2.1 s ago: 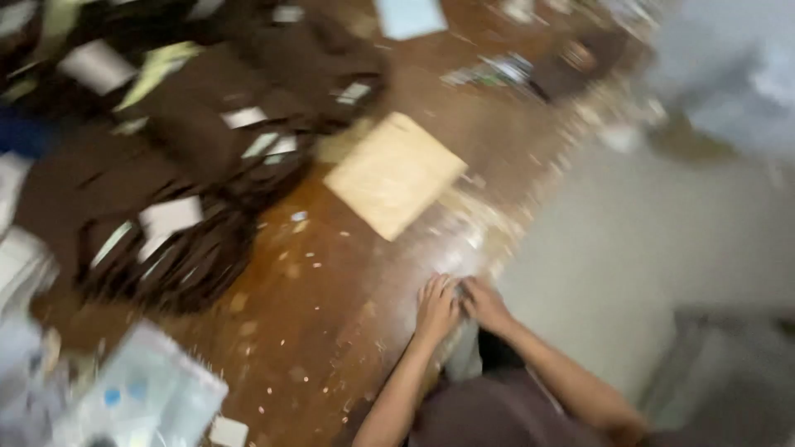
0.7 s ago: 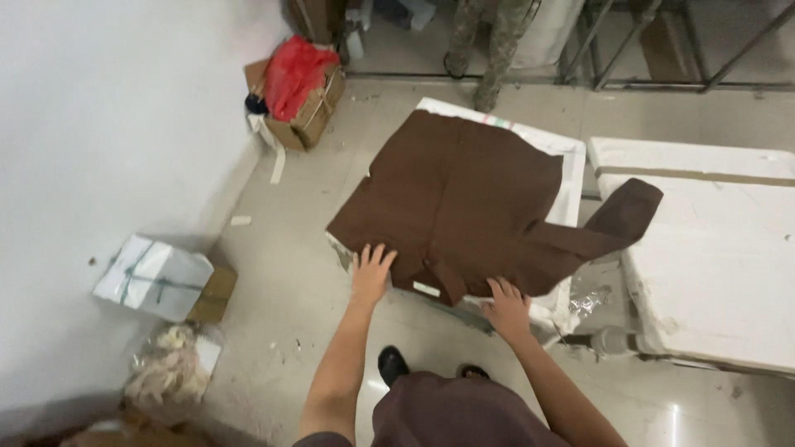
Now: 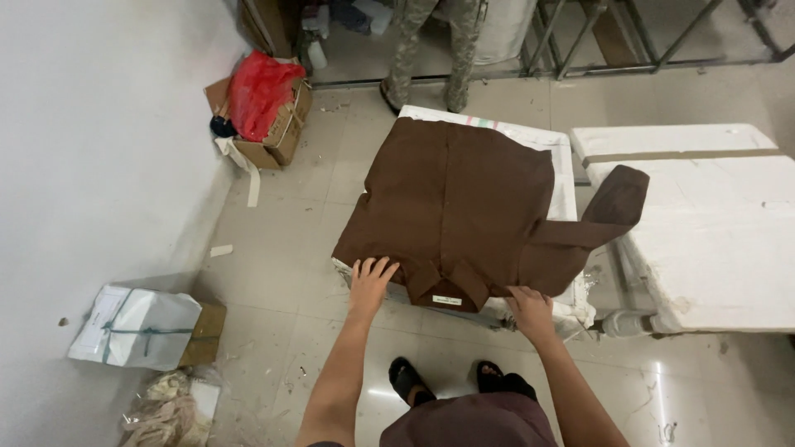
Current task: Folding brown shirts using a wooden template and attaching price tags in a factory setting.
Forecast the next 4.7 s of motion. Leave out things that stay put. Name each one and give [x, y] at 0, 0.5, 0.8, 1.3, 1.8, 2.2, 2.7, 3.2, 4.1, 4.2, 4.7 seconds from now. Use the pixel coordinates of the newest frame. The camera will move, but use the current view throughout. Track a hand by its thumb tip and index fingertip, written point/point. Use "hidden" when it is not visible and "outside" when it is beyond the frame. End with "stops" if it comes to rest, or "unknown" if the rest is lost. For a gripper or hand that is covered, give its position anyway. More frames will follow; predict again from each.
brown long-sleeved shirt: [453, 209] [442, 219] [402, 298] outside outside outside outside outside outside outside outside
left hand: [381, 283]/[395, 266] [346, 301]/[353, 288] outside outside outside outside outside outside outside outside outside
right hand: [508, 298]/[508, 289] [483, 294]/[480, 283] [448, 379]/[440, 375] outside outside outside outside outside outside outside outside

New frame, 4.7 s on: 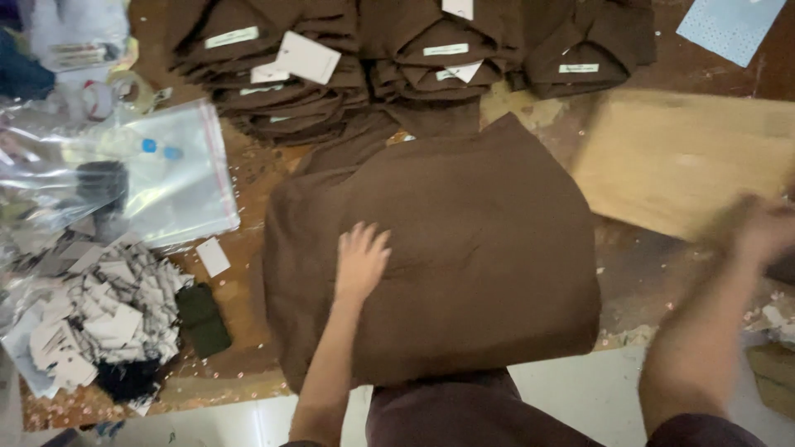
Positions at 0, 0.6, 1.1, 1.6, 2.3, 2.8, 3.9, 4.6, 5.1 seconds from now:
brown long-sleeved shirt: [435, 255] [423, 286] [411, 300] [411, 300] [433, 354] [418, 306] [379, 295] [421, 221] [416, 246]
wooden folding template: [689, 168] [371, 268] [317, 280] [310, 262] stops
left hand: [387, 254]/[386, 235] [250, 375]/[258, 357] [258, 359]/[245, 343] [281, 409]/[280, 399] [323, 434]/[316, 422] [260, 328]/[237, 301] [319, 358]/[327, 345] [292, 210]/[281, 208] [299, 241]/[286, 240]
right hand: [757, 200]/[754, 213] [418, 299]/[424, 294] [351, 364]/[361, 332] [517, 392]/[525, 386] [519, 413]/[515, 394] [497, 333]/[550, 331] [372, 220]/[376, 205] [503, 153]/[512, 139] [529, 205]/[529, 194]

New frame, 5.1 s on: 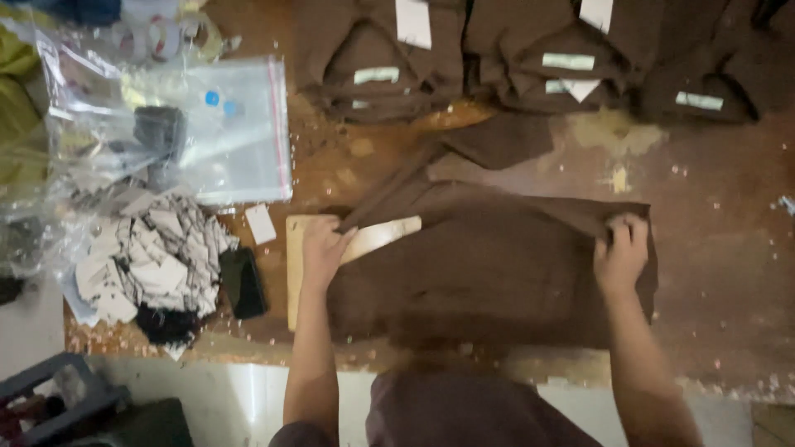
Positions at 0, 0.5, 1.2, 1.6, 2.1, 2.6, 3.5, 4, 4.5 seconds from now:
brown long-sleeved shirt: [484, 267] [465, 295] [420, 333] [443, 326] [461, 309] [478, 299] [468, 297] [451, 319] [377, 308]
left hand: [354, 230]/[341, 226] [345, 286]/[342, 278] [337, 297]/[343, 295] [342, 329]/[346, 308] [338, 251]/[338, 242] [329, 224]/[317, 223] [587, 354]/[562, 336] [526, 353]/[513, 352] [398, 351]/[401, 338]
right hand: [603, 239]/[609, 229] [557, 223]/[571, 223] [402, 436]/[391, 413] [407, 237]/[433, 219] [418, 257]/[429, 234] [619, 267]/[648, 254] [583, 247]/[581, 225] [583, 308]/[564, 306] [371, 292]/[377, 288]

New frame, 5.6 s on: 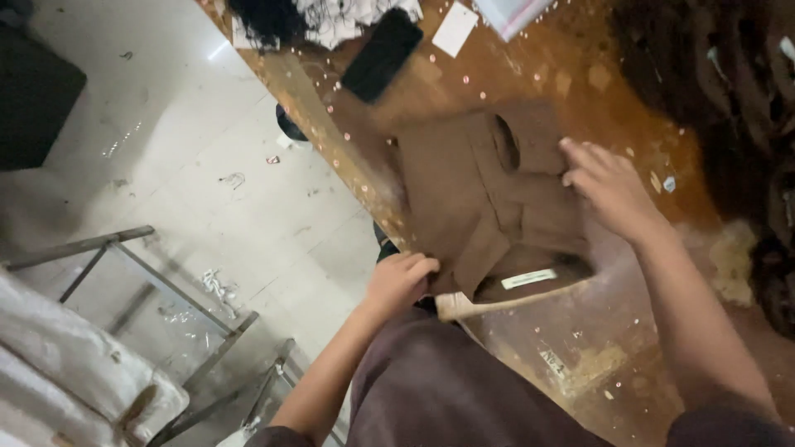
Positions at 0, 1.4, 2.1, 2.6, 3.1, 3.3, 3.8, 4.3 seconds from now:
brown long-sleeved shirt: [491, 199] [496, 234] [440, 120] [423, 114] [442, 124] [454, 148] [522, 279] [528, 273]
wooden folding template: [478, 307] [633, 298] [641, 266] stops
white price tag: hidden hidden hidden hidden outside [509, 59] [544, 280] [531, 317]
left hand: [416, 277]/[429, 274] [453, 277]/[444, 284] [424, 172]/[434, 147] [423, 151]/[430, 128] [435, 170]/[443, 144] [446, 192]/[456, 165] [503, 302]/[511, 281] [542, 320]/[549, 315]
right hand: [580, 194]/[568, 189] [664, 378]/[672, 377] [459, 79]/[469, 82] outside [463, 4]/outside [504, 90]/[541, 30] [536, 298]/[534, 280] [535, 326]/[533, 320]

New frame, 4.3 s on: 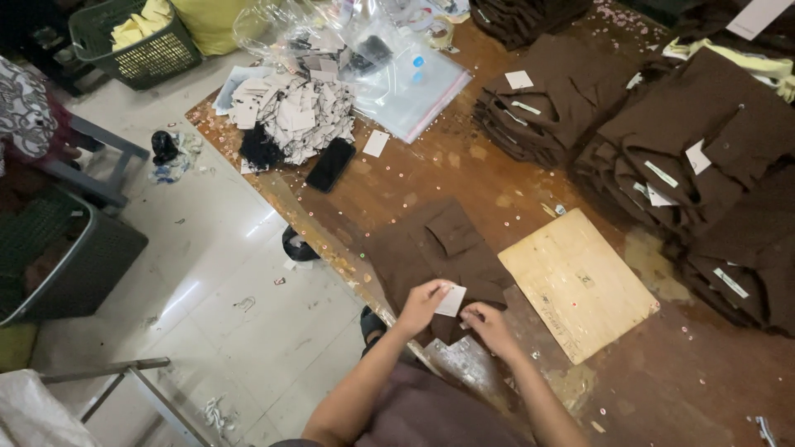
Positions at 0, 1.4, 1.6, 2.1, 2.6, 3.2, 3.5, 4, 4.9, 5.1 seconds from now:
white price tag: [450, 299] [510, 332] [511, 334] [505, 334] [507, 332] hidden hidden hidden hidden hidden
left hand: [447, 288]/[454, 286] [467, 320]/[461, 318] [469, 317]/[464, 320] [468, 317]/[473, 316] [462, 301]/[463, 301] [445, 288]/[446, 284] [459, 305]/[462, 288] [466, 322]/[481, 304] [464, 319]/[478, 302] [462, 319]/[474, 301]
right hand: [462, 314]/[462, 313] [478, 320]/[474, 320] [471, 324]/[468, 326] [469, 326]/[467, 319] [475, 333]/[478, 325] [485, 339]/[481, 331] [482, 334]/[483, 332] [470, 325]/[473, 319] stops

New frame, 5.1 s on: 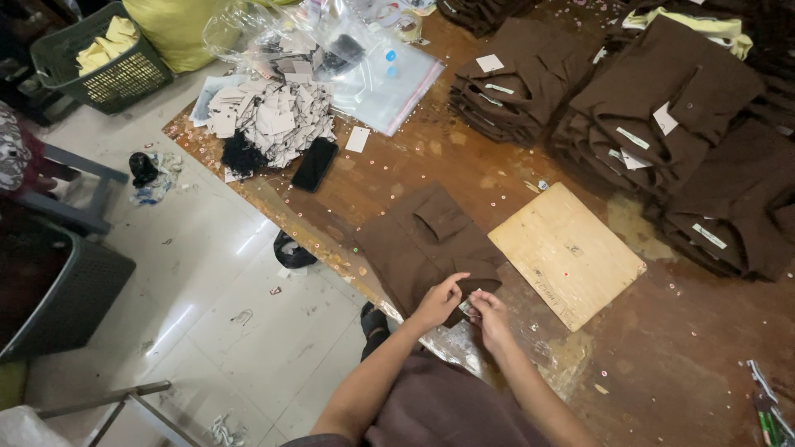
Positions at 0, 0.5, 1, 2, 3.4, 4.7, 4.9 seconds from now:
brown long-sleeved shirt: [430, 251] [426, 248] [427, 248] [399, 201] [682, 44] hidden hidden
white price tag: hidden hidden [469, 310] [416, 211] [676, 79] hidden hidden
left hand: [458, 294]/[468, 276] [461, 291]/[462, 273] [455, 317]/[456, 298] [400, 264]/[400, 246] [622, 59]/[613, 32] [387, 377]/[378, 358] outside
right hand: [469, 298]/[471, 294] [465, 297]/[465, 292] [472, 322]/[486, 314] [437, 258]/[444, 231] [718, 67]/[738, 66] [388, 340]/[391, 309] [350, 422]/[338, 395]

